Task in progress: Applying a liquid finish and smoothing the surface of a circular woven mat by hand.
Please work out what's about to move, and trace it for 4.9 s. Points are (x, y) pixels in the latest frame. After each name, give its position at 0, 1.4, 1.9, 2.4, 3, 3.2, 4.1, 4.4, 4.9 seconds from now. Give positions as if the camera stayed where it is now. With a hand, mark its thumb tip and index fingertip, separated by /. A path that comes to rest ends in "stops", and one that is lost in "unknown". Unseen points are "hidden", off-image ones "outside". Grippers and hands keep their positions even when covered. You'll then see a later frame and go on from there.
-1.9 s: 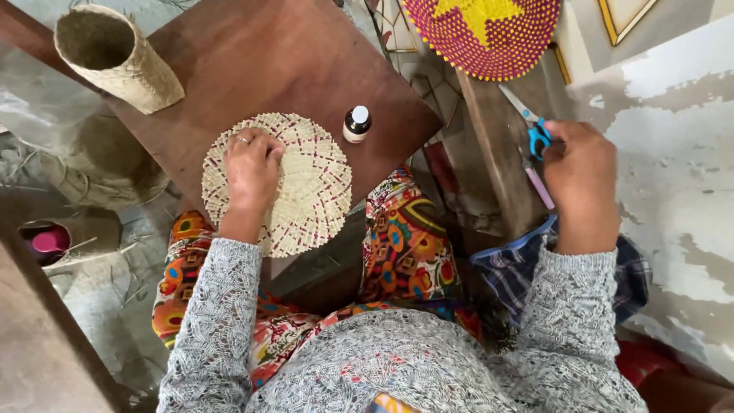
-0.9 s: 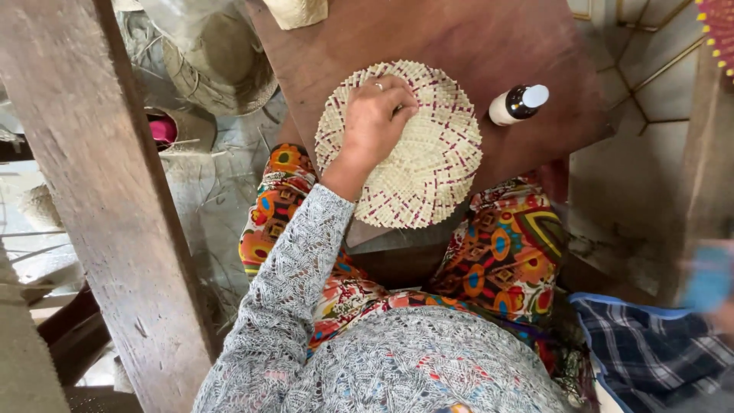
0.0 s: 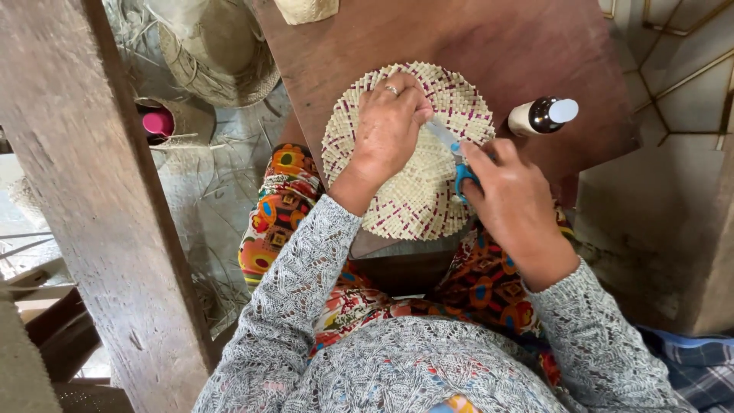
round cream woven mat with purple pattern: (408, 150) (411, 146) (411, 146) (411, 146) (406, 153) (430, 158) (416, 146) stops
blue-handled scissors: (458, 157) hidden hidden hidden outside stops
small dark bottle with white cap: (540, 116) (540, 116) (540, 116) (540, 116) (539, 111) (541, 130) (471, 163) (445, 78) (450, 89)
left hand: (426, 108)/(420, 115) (306, 141)/(303, 111) (319, 153)/(314, 127) (302, 155)/(295, 127) (429, 184)/(389, 138) (424, 202)/(421, 137) (463, 196)/(419, 121) stops
right hand: (473, 180)/(464, 144) (697, 297)/(725, 274) unknown

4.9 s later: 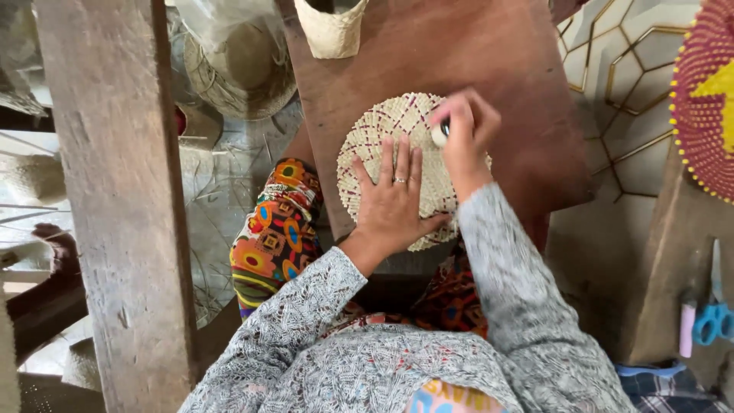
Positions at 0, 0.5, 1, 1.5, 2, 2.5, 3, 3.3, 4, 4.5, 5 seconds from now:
round cream woven mat with purple pattern: (413, 171) (394, 161) (390, 159) (389, 160) (388, 159) (387, 160) (384, 148) (384, 146) (385, 156) (382, 155) (382, 151)
small dark bottle with white cap: (446, 130) (456, 182) (443, 142) (447, 137) (443, 123) (443, 124) (442, 149) (445, 146) (442, 186) (432, 117) (436, 119)
left hand: (447, 223)/(418, 152) (448, 206)/(422, 142) (447, 204)/(421, 138) (446, 206)/(420, 141) (444, 204)/(419, 140) (438, 208)/(423, 140) (443, 217)/(430, 141) (447, 217)/(427, 136) (432, 202)/(418, 134) (441, 205)/(415, 133) (429, 210)/(418, 137)
right hand: (457, 105)/(439, 130) (472, 158)/(445, 174) (452, 117)/(437, 138) (459, 111)/(443, 134) (456, 97)/(437, 120) (453, 94)/(433, 120) (456, 124)/(434, 145) (455, 114)/(435, 139) (455, 162)/(431, 176) (444, 84)/(427, 111) (443, 89)/(426, 115)

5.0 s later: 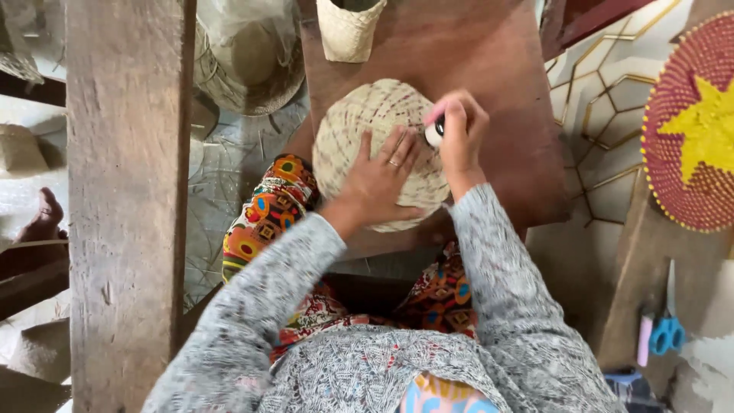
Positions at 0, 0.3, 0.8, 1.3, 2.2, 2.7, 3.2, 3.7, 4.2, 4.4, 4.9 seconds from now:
round cream woven mat with purple pattern: (384, 155) (387, 159) (385, 155) (384, 155) (381, 148) (382, 149) (384, 150) (395, 165) (398, 163) (397, 157) (400, 156)
small dark bottle with white cap: (438, 130) (443, 193) (439, 185) (439, 175) (434, 120) (434, 117) (438, 125) (460, 206) (462, 203) (462, 167) (463, 180)
left hand: (424, 214)/(419, 145) (437, 221)/(423, 154) (438, 222)/(418, 147) (437, 221)/(417, 148) (438, 215)/(416, 143) (439, 217)/(418, 144) (439, 219)/(421, 144) (445, 239)/(438, 168) (452, 227)/(445, 157) stops
right hand: (450, 102)/(431, 125) (461, 170)/(435, 179) (455, 150)/(434, 172) (453, 141)/(435, 162) (450, 93)/(432, 116) (451, 93)/(432, 114) (452, 101)/(434, 124) (486, 187)/(458, 197) (486, 183)/(458, 192) (482, 146)/(459, 164) (483, 158)/(459, 176)

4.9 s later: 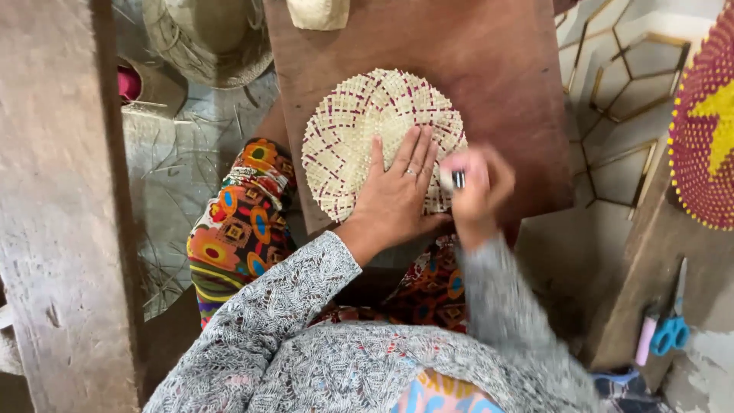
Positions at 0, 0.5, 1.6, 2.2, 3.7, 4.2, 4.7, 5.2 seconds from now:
small dark bottle with white cap: (454, 179) (460, 192) (459, 164) (458, 116) (454, 166) (458, 150) (451, 119) (452, 174)
left hand: (448, 224)/(435, 146) (448, 223)/(435, 145) (451, 220)/(438, 143) (455, 219)/(439, 138) (447, 217)/(425, 136) (448, 219)/(427, 136) (435, 223)/(433, 137) (444, 212)/(426, 134)
right hand: (477, 155)/(450, 172) (482, 167)/(452, 183) (480, 142)/(451, 160) (477, 97)/(452, 116) (477, 133)/(449, 153) (473, 120)/(454, 141) (466, 86)/(446, 109) (475, 141)/(446, 161)

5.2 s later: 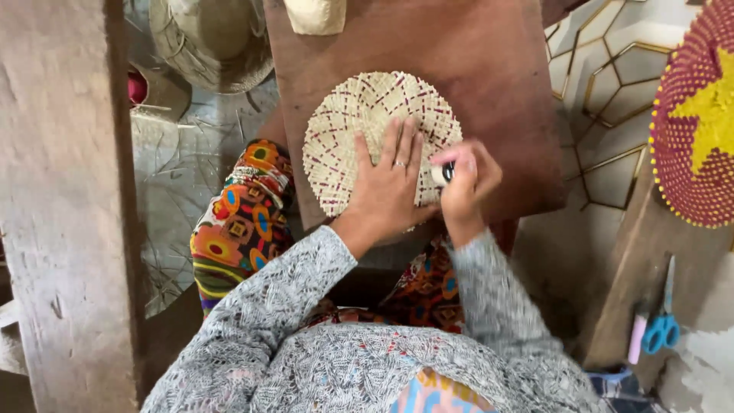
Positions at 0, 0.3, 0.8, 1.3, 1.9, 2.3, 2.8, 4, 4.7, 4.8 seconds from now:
small dark bottle with white cap: (445, 173) (434, 106) (434, 115) (426, 100) (444, 126) (444, 192) (443, 181) (441, 120) (454, 193) (453, 199)
right hand: (466, 140)/(439, 160) (450, 78)/(429, 101) (453, 85)/(427, 107) (442, 66)/(420, 91) (455, 94)/(437, 119) (466, 165)/(436, 180) (455, 148)/(436, 169) (461, 90)/(435, 108) (473, 162)/(446, 179) (472, 171)/(444, 185)

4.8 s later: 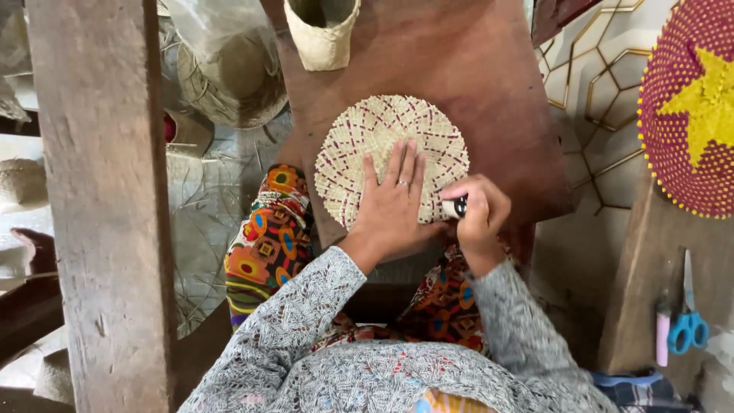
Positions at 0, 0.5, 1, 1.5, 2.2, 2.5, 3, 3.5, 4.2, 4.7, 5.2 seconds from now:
small dark bottle with white cap: (455, 206) (451, 202) (455, 207) (453, 188) (446, 200) (435, 132) (432, 128) (438, 145) (441, 159) (438, 156) (439, 168)
right hand: (471, 179)/(447, 195) (465, 170)/(441, 190) (472, 179)/(445, 195) (473, 154)/(451, 174) (461, 173)/(433, 189) (453, 107)/(430, 129) (448, 101)/(427, 125) (450, 117)/(435, 143) (458, 133)/(435, 155) (452, 131)/(432, 153) (454, 140)/(434, 161)

